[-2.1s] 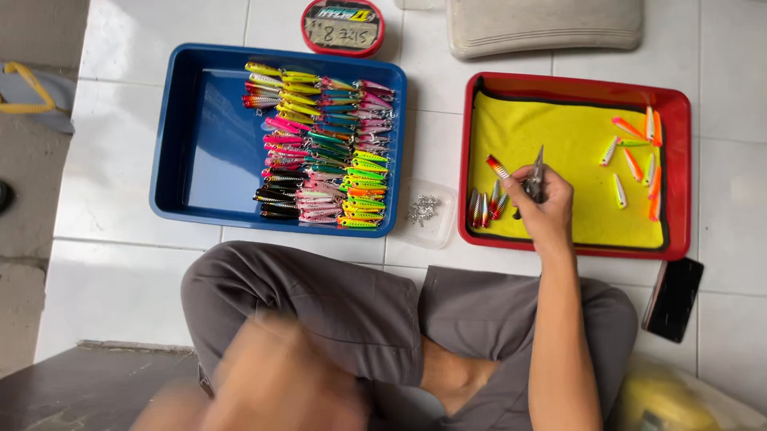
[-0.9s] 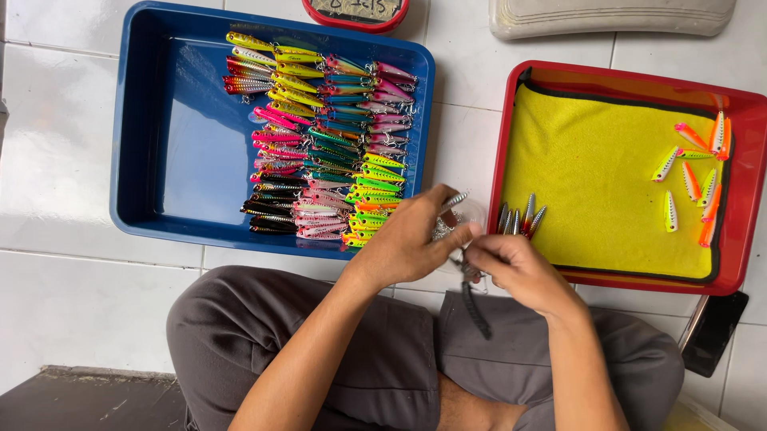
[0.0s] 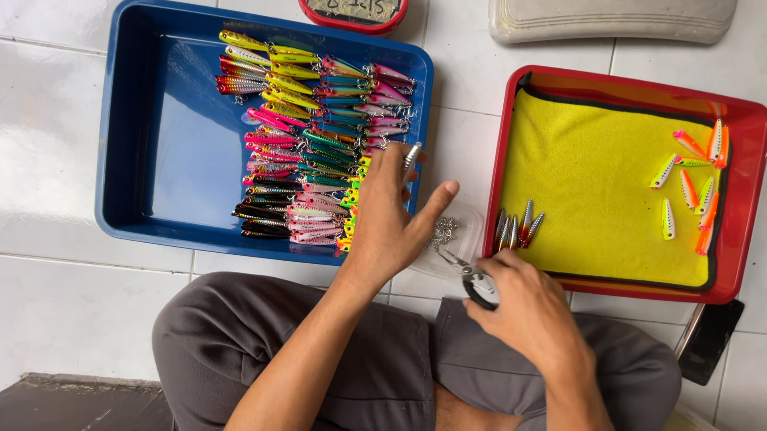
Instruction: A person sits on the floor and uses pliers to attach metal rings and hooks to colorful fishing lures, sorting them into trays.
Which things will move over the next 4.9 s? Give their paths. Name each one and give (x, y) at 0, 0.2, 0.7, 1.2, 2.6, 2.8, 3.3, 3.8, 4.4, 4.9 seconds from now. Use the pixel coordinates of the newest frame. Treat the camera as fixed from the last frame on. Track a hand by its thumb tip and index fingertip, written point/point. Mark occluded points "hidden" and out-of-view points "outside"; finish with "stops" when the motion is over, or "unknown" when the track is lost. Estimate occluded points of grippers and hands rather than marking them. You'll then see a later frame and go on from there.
metal pliers with black handles: (471, 277) (463, 275) (472, 273) (509, 269) (538, 241) (544, 241) (548, 243) (547, 237) (537, 231) (530, 232)
silver lure with red head: (411, 159) (421, 165) (423, 180) (435, 221) (458, 226) (461, 228) (464, 227) (463, 228) (462, 233) (467, 234)
small metal split ring: hidden hidden hidden (466, 246) (493, 247) (491, 247) (496, 240) (498, 237) (496, 238) (496, 245)
left hand: (454, 189)/(425, 174) (460, 194)/(432, 185) (456, 200)/(431, 199) (465, 242)/(459, 250) (508, 252)/(518, 252) (508, 259)/(512, 256) (503, 249)/(504, 252) (502, 245)/(501, 249) (497, 242)/(500, 245) (500, 251)/(501, 253)
right hand: (466, 307)/(477, 265) (458, 307)/(472, 273) (465, 302)/(470, 267) (511, 310)/(506, 258) (492, 261)/(508, 241) (496, 261)/(512, 241) (495, 263)/(514, 240) (501, 255)/(515, 235) (498, 250)/(507, 231) (491, 261)/(500, 239)

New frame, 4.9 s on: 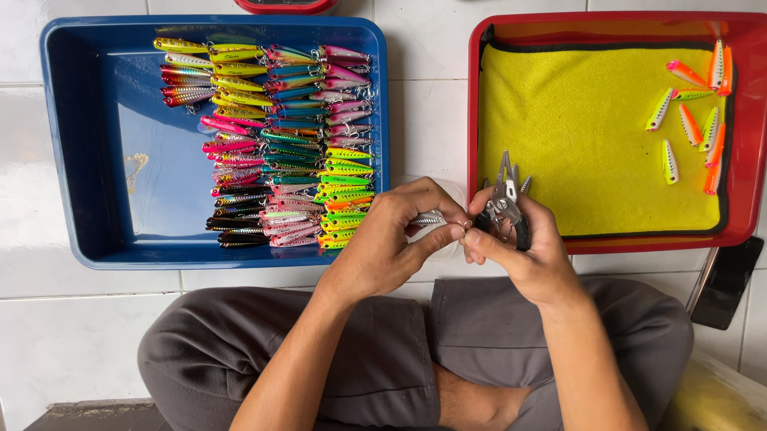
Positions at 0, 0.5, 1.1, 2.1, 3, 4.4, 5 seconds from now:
metal pliers with black handles: (505, 204) (445, 226) (439, 224) stops
silver lure with red head: (428, 219) (382, 183) (390, 189) (391, 187) (421, 187) (419, 189) hidden
small metal split ring: (466, 224) (418, 172) (430, 179) (431, 182) (434, 170) (428, 172) (426, 172)
left hand: (465, 232)/(466, 235) (416, 181)/(426, 187) (426, 193)/(436, 203) (429, 198)/(423, 175) (424, 196)/(428, 189) (423, 192)/(424, 191) (419, 187)/(420, 189)
right hand: (467, 240)/(474, 214) (469, 246)/(422, 245) (457, 246)/(418, 242) (459, 238)/(423, 247) (459, 225)/(427, 237) (450, 224)/(422, 241) (449, 224)/(424, 243)

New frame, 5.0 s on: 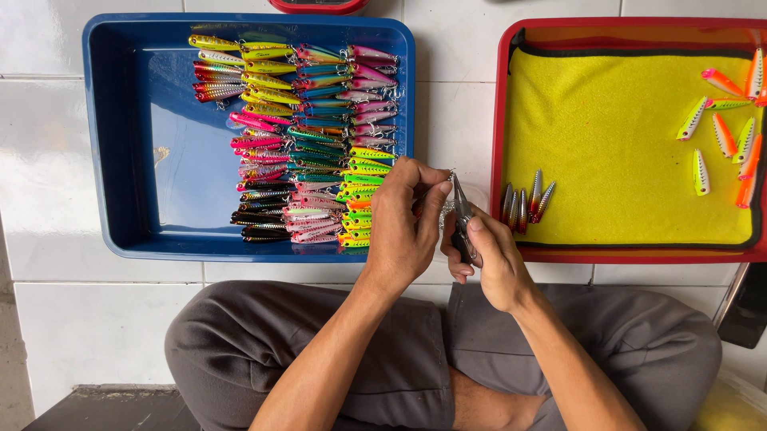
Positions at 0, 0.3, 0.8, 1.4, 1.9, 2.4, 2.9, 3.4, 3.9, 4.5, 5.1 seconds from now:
metal pliers with black handles: (463, 221) (468, 212) (469, 228) (474, 228) (464, 210) (472, 228) (469, 226) (471, 225) (469, 205) (459, 238) (467, 232)
small metal split ring: (452, 172) (453, 170) (458, 170) (456, 171) (451, 178) (460, 172) (454, 175) (455, 168) (457, 174) (420, 156) (402, 145)
left hand: (445, 187)/(445, 190) (447, 187)/(453, 181) (448, 188)/(454, 179) (446, 190)/(451, 186) (447, 195)/(446, 176) (448, 191)/(452, 186) (439, 191)/(448, 184) (441, 189)/(446, 183) (446, 189)/(450, 185) (412, 166)/(402, 131) (418, 179)/(397, 138)
right hand: (472, 226)/(445, 244) (475, 221)/(454, 232) (486, 222)/(448, 241) (489, 217)/(454, 248) (475, 225)/(456, 241) (491, 221)/(453, 246) (484, 217)/(449, 241) (487, 216)/(452, 240) (477, 222)/(457, 246) (451, 251)/(465, 233) (446, 244)/(451, 230)

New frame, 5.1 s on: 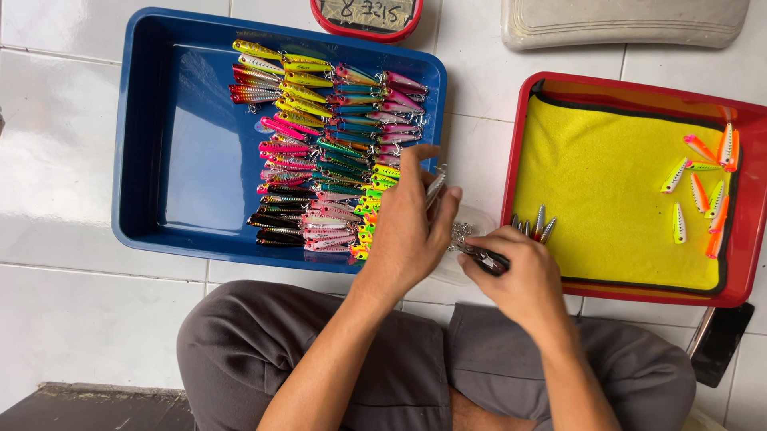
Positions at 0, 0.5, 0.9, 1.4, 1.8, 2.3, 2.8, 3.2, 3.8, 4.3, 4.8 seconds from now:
metal pliers with black handles: (482, 256) (525, 261) (521, 257) (539, 241) (530, 248) (551, 255) (552, 245) (482, 253) (476, 254) stops
silver lure with red head: (434, 189) (450, 215) (452, 219) (458, 228) (465, 227) (475, 227) (486, 238) (450, 211) (450, 215) stops
small metal split ring: (443, 169) (468, 196) (468, 196) (477, 215) (487, 214) (501, 212) (511, 227) (462, 189) (460, 195) stops
small metal split ring: hidden (477, 238) (487, 240) (489, 260) (487, 254) (503, 253) (514, 252) (485, 209) (481, 214) stops
left hand: (455, 202)/(439, 162) (474, 244)/(475, 190) (488, 254)/(484, 190) (477, 267)/(478, 198) (476, 264)/(492, 198) (506, 264)/(519, 207) (515, 261)/(519, 208) (482, 216)/(448, 178) (482, 223)/(454, 200) (479, 225)/(452, 202) (476, 225)/(448, 204)
right hand: (462, 265)/(467, 252) (505, 270)/(500, 252) (512, 273)/(504, 251) (505, 264)/(515, 240) (489, 263)/(509, 248) (501, 264)/(522, 253) (513, 267)/(523, 252) (498, 269)/(456, 261) (483, 267)/(448, 265) stops

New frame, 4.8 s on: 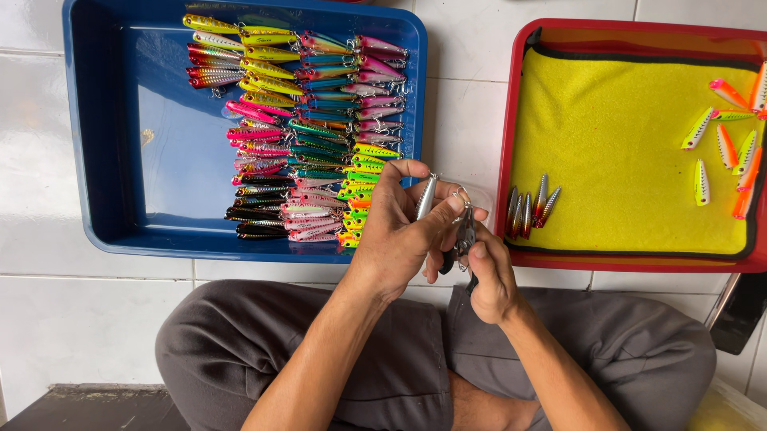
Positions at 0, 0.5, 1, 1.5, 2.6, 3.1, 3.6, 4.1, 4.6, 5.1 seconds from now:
metal pliers with black handles: (464, 238) (480, 223) (479, 228) (468, 238) (486, 251) (471, 218) (485, 245) (490, 247) (475, 234) (488, 219)
silver lure with red head: (425, 200) (414, 188) (441, 180) (455, 189) (457, 185) (456, 186) (458, 184) (455, 183) (450, 179) (196, 88)
small metal split ring: (436, 175) (438, 162) (439, 151) (458, 163) (456, 157) (460, 157) (457, 157) (450, 156) (449, 152) hidden
small metal split ring: (464, 195) (482, 166) (480, 179) (465, 192) (468, 192) (463, 192) (470, 191) (469, 189) (461, 183) hidden
left hand: (458, 207)/(430, 185) (432, 185)/(418, 178) (453, 205)/(452, 185) (467, 219)/(467, 208) (462, 211)/(466, 195) (462, 214)/(464, 196) (466, 212)/(466, 196) (463, 210)/(466, 193) (457, 209)/(452, 190) (185, 107)/(189, 107)
right hand: (472, 252)/(437, 256) (494, 224)/(458, 239) (493, 230)/(457, 248) (480, 242)/(449, 261) (495, 233)/(467, 263) (478, 241)/(471, 249) (499, 237)/(468, 264) (499, 233)/(468, 261) (483, 232)/(454, 257) (491, 216)/(467, 228)

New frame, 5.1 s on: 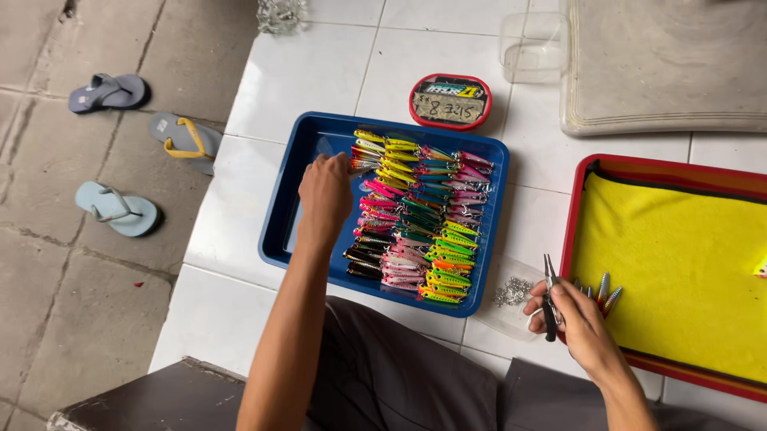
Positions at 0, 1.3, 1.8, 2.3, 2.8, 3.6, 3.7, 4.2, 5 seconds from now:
metal pliers with black handles: (551, 297) (621, 291) (609, 290) (548, 320) (540, 318) (546, 322) (555, 326) (563, 325) (589, 332)
silver lure with red head: (610, 302) hidden (568, 292) (466, 223) (469, 235) (474, 241) (476, 243) (489, 254) (510, 271)
left hand: (349, 181)/(350, 181) (347, 185)/(344, 159) (544, 282)/(536, 260) (477, 228)/(484, 228) (487, 235)/(492, 229) (496, 245)/(498, 239) (499, 250)/(499, 244) (512, 297)/(512, 297) (535, 288)/(542, 289)
right hand: (553, 293)/(532, 302) (603, 312)/(618, 306) (573, 305)/(586, 289) (542, 342)/(563, 324) (539, 342)/(548, 325) (546, 347)/(552, 330) (551, 347)/(557, 332) (554, 342)/(558, 327) (572, 346)/(566, 330)

